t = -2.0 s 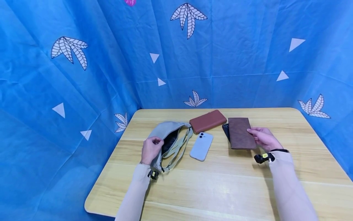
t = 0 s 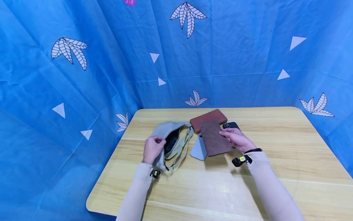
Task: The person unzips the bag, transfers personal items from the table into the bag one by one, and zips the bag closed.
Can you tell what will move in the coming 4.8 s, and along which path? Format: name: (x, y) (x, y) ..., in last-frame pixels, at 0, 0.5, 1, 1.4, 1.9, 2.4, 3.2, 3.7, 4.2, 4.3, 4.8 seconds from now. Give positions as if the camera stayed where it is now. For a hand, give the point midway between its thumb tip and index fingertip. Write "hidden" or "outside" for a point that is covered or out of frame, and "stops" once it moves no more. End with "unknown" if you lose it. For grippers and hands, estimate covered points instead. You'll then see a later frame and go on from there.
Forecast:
dark brown flat wallet: (215, 138) (207, 140) (201, 143) (197, 145) (192, 147) (189, 149) (182, 149) (178, 148) (177, 145) stops
right hand: (218, 134) (210, 136) (203, 138) (199, 140) (195, 142) (191, 143) (184, 143) (181, 141) (181, 138) stops

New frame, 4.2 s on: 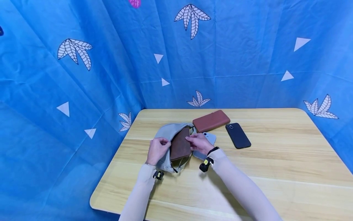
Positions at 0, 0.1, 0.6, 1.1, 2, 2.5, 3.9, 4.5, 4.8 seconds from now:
right hand: (184, 139) (184, 139) (185, 137) (183, 138) (175, 142) (173, 141) (172, 142) (176, 140) (180, 138)

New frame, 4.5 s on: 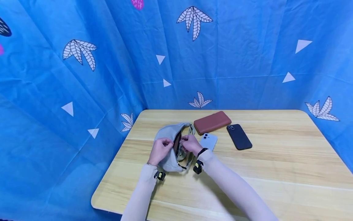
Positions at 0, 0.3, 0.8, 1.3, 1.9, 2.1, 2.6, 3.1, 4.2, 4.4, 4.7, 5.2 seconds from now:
right hand: (178, 141) (181, 138) (191, 135) (203, 132) (215, 129) (219, 128) (224, 127) (228, 124) (224, 126) stops

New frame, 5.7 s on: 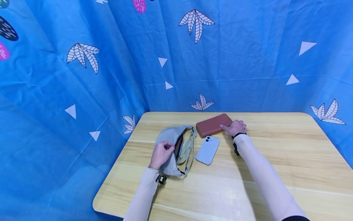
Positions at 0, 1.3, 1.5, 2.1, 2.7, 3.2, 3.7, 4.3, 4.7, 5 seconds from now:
right hand: (225, 127) (226, 118) (223, 120) (221, 119) (222, 118) (222, 116) (222, 117) (221, 117) stops

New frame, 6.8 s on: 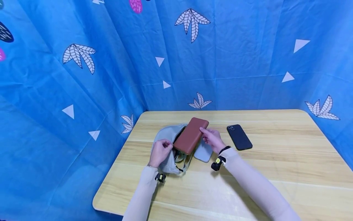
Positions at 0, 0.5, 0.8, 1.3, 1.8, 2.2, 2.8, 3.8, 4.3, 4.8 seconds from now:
long reddish-brown wallet: (191, 136) (189, 141) (188, 143) (185, 146) (185, 147) (185, 147) (184, 147) (183, 139) (180, 141) (180, 141)
left hand: (170, 145) (170, 144) (170, 144) (170, 143) (170, 143) (171, 142) (172, 138) (177, 137) stops
right hand: (198, 130) (194, 135) (192, 137) (189, 141) (189, 142) (188, 143) (188, 143) (183, 138) (179, 137) (179, 137)

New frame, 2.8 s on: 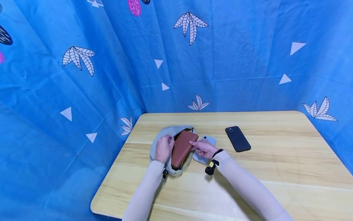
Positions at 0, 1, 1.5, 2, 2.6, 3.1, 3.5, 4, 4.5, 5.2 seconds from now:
long reddish-brown wallet: (183, 149) (182, 141) (179, 143) stops
right hand: (187, 145) (182, 140) (178, 139) (178, 139) (175, 138) (177, 141) (186, 136) (211, 129) (229, 129) (235, 135)

